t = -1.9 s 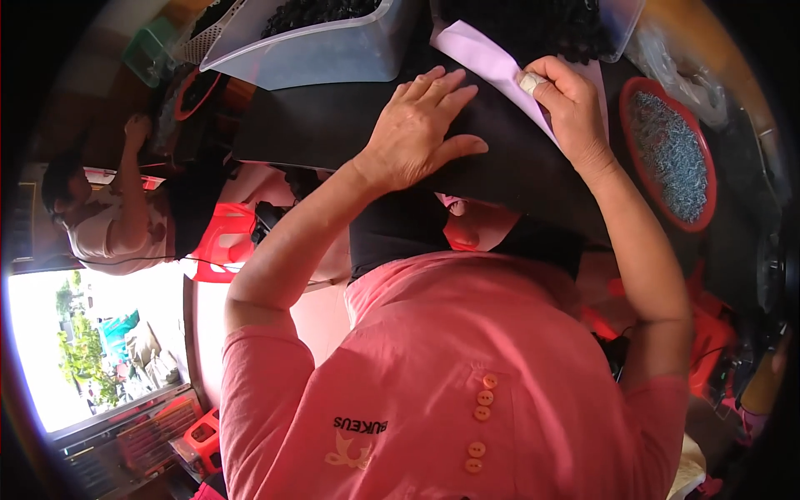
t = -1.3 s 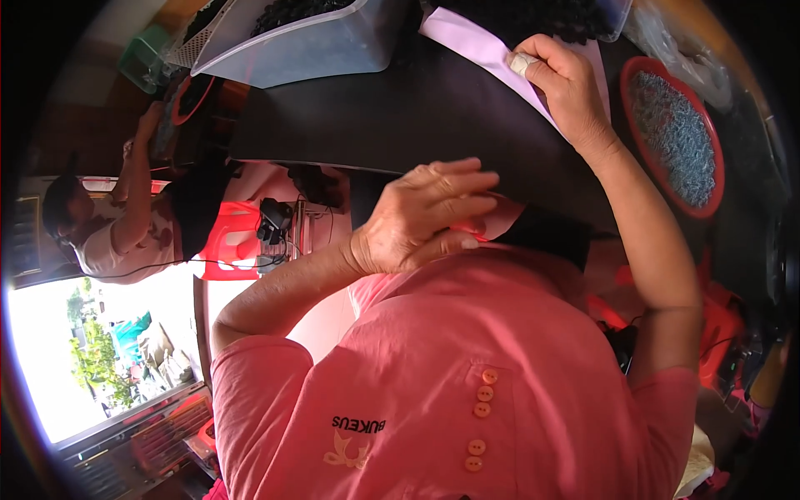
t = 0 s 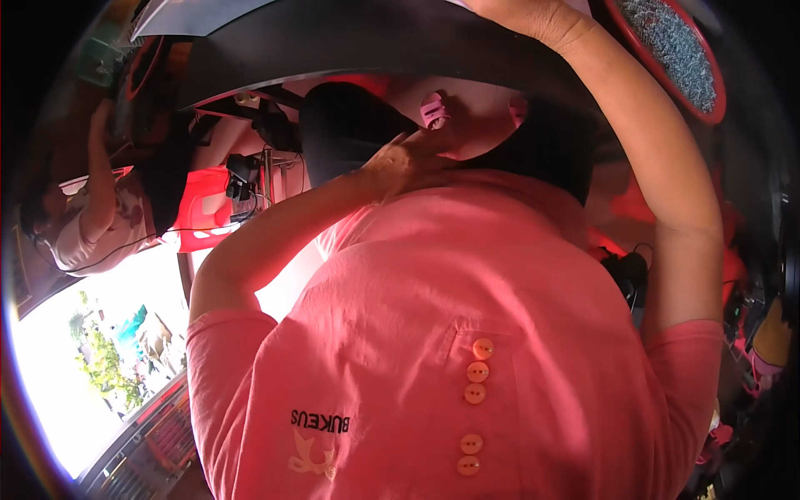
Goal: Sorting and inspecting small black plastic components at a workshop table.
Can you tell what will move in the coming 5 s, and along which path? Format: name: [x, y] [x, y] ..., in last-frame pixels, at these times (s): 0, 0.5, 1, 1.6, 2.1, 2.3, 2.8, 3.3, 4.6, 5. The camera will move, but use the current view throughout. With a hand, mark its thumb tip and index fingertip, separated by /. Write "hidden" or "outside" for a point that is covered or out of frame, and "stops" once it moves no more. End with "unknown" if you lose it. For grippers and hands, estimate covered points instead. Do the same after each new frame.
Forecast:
left hand: [437, 184]/[447, 163] [443, 179]/[441, 167] [366, 96]/[351, 82] [430, 161]/[421, 151] [352, 122]/[359, 126] [352, 111]/[365, 123] [320, 126]/[330, 139] [377, 112]/[381, 125] outside outside
right hand: outside [475, 118]/[473, 93] [474, 185]/[466, 159] [494, 180]/[507, 173] [593, 151]/[597, 145] [595, 152]/[585, 151] [584, 141]/[563, 141] [592, 195]/[581, 189] [610, 25]/[602, 14] outside

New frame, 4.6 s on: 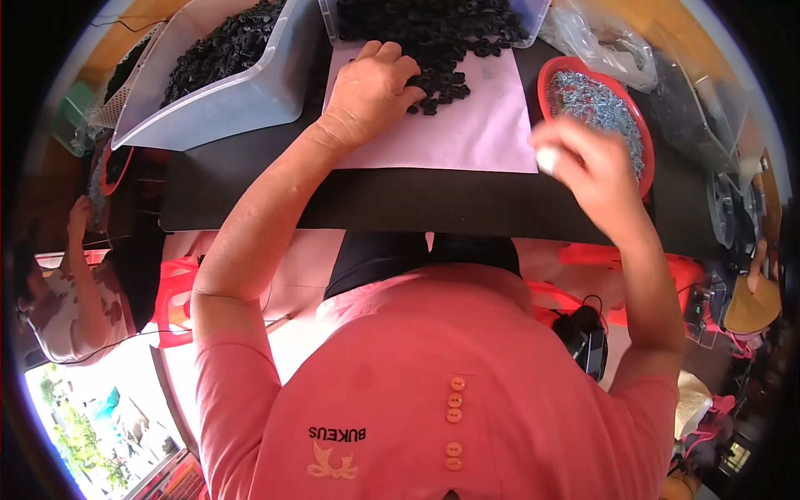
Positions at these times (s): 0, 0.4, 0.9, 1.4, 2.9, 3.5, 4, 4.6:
small black plastic component: hidden hidden [415, 64] [422, 66] [393, 45] [435, 20] [434, 28] [465, 40]
left hand: [413, 92]/[411, 77] [413, 78]/[411, 68] [418, 73]/[422, 60] [422, 75]/[423, 63] [388, 48]/[392, 49] [417, 14]/[434, 20] [420, 26]/[430, 26] [459, 45]/[459, 43]
right hand: [550, 156]/[543, 146] [513, 92]/[508, 89] [468, 69]/[468, 64] [434, 69]/[432, 65] [430, 109]/[423, 109] [421, 76]/[417, 67] [423, 81]/[426, 71] [486, 35]/[470, 35]

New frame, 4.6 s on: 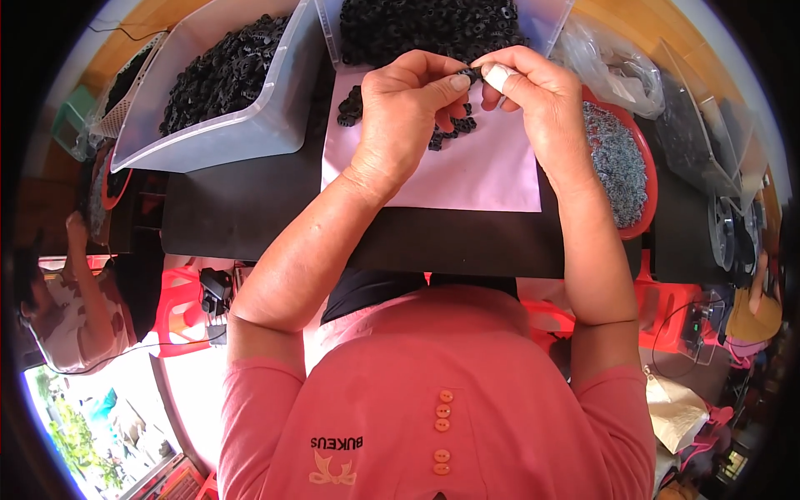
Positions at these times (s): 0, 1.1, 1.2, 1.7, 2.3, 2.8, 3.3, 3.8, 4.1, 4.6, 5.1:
small black plastic component: [471, 74] [473, 84] [472, 86] [472, 87] [466, 85] [462, 87] [469, 80] [470, 84] [474, 86] [474, 89] [477, 95]
left hand: [465, 79]/[465, 77] [469, 89]/[466, 85] [467, 89]/[465, 85] [465, 91]/[464, 89] [460, 93]/[455, 93] [456, 91]/[455, 91] [464, 85]/[463, 84] [466, 91]/[464, 90] [469, 93]/[468, 89] [469, 96]/[469, 93] [474, 99]/[471, 96]
right hand: [493, 70]/[477, 68] [488, 86]/[480, 77] [486, 88]/[478, 76] [484, 90]/[474, 79] [475, 93]/[471, 79] [473, 93]/[469, 82] [483, 81]/[474, 73] [487, 84]/[472, 71] [491, 83]/[475, 71] [494, 84]/[473, 68] [493, 92]/[481, 82]

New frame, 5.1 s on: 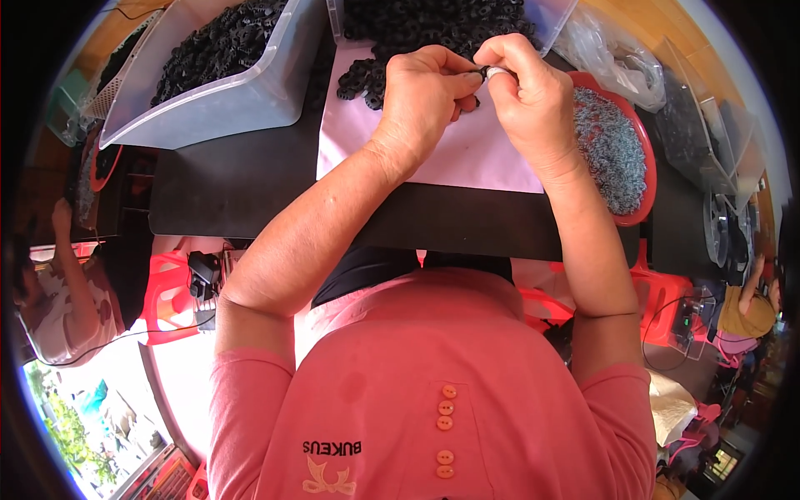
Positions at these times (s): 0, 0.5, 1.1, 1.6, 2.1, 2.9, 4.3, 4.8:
small black plastic component: hidden hidden hidden hidden hidden hidden [442, 95] [438, 56]
left hand: [480, 77]/[476, 74] [474, 72]/[470, 73] [468, 61]/[468, 65] outside [398, 75]/[390, 67] [361, 78]/[358, 65] [439, 107]/[427, 98] [434, 55]/[440, 49]
right hand: [500, 71]/[488, 59] [492, 70]/[484, 44] [471, 75]/[481, 56] [511, 49]/[525, 26] [514, 87]/[501, 78] [501, 87]/[485, 74] [490, 91]/[479, 82] [503, 92]/[498, 84]

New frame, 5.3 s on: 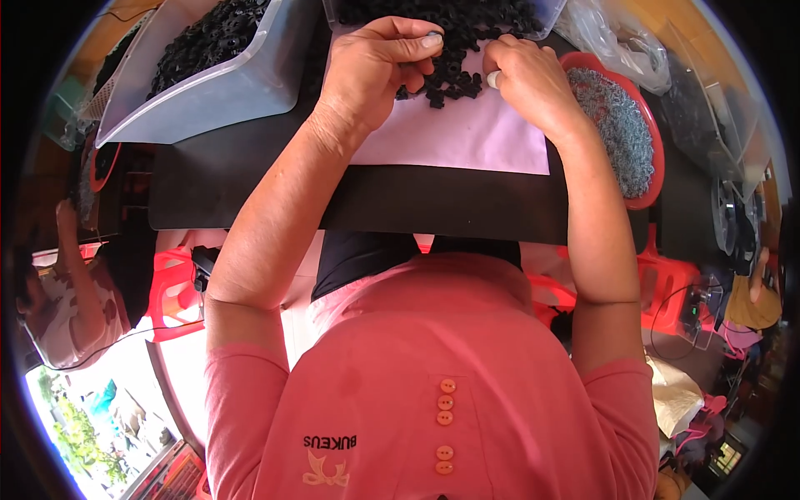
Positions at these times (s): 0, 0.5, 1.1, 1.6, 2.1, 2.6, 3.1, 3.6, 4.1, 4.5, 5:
small black plastic component: [435, 35] [431, 29] [423, 19] [427, 28] [441, 40] [451, 52] [458, 62] [406, 17] [427, 30] [423, 25] [399, 17]
left hand: [430, 37]/[436, 35] [420, 28]/[429, 29] [409, 20]/[421, 21] [416, 28]/[425, 32] [431, 41]/[439, 39] [444, 53]/[447, 49] [454, 67]/[455, 59] [407, 21]/[408, 24] [416, 34]/[420, 32] [412, 27]/[417, 26] [383, 16]/[398, 17]
right hand: [499, 75]/[498, 70] [501, 66]/[490, 60] [500, 73]/[488, 66] [491, 72]/[480, 61] [497, 65]/[490, 58] [485, 55]/[472, 41] [475, 57]/[459, 47] [498, 57]/[488, 48] [484, 73]/[477, 64] [457, 61]/[455, 59] [401, 81]/[386, 71]

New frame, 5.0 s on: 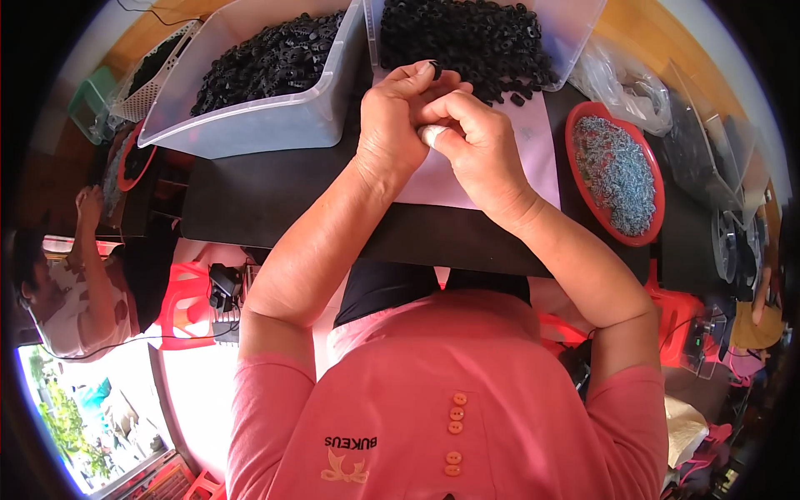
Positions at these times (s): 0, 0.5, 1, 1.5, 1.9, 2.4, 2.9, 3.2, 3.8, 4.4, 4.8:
small black plastic component: [435, 69] [458, 77] [478, 93] [478, 99] [480, 98] [480, 106] [477, 103] [468, 92] [473, 97] [469, 90] [460, 77]
left hand: [422, 66]/[434, 69] [448, 77]/[454, 75] [470, 90]/[471, 89] [471, 99]/[474, 96] [472, 100]/[473, 94] [475, 112]/[473, 105] [470, 108]/[467, 102] [461, 91]/[461, 91] [465, 97]/[463, 100] [462, 90]/[460, 94] [454, 78]/[456, 77]
right hand: [436, 129]/[424, 120] [495, 83]/[480, 72] [500, 91]/[487, 73] [495, 95]/[484, 79] [501, 95]/[488, 78] [496, 106]/[482, 97] [488, 108]/[476, 91] [474, 108]/[481, 71] [476, 113]/[482, 95] [466, 107]/[475, 88] [501, 90]/[508, 65]

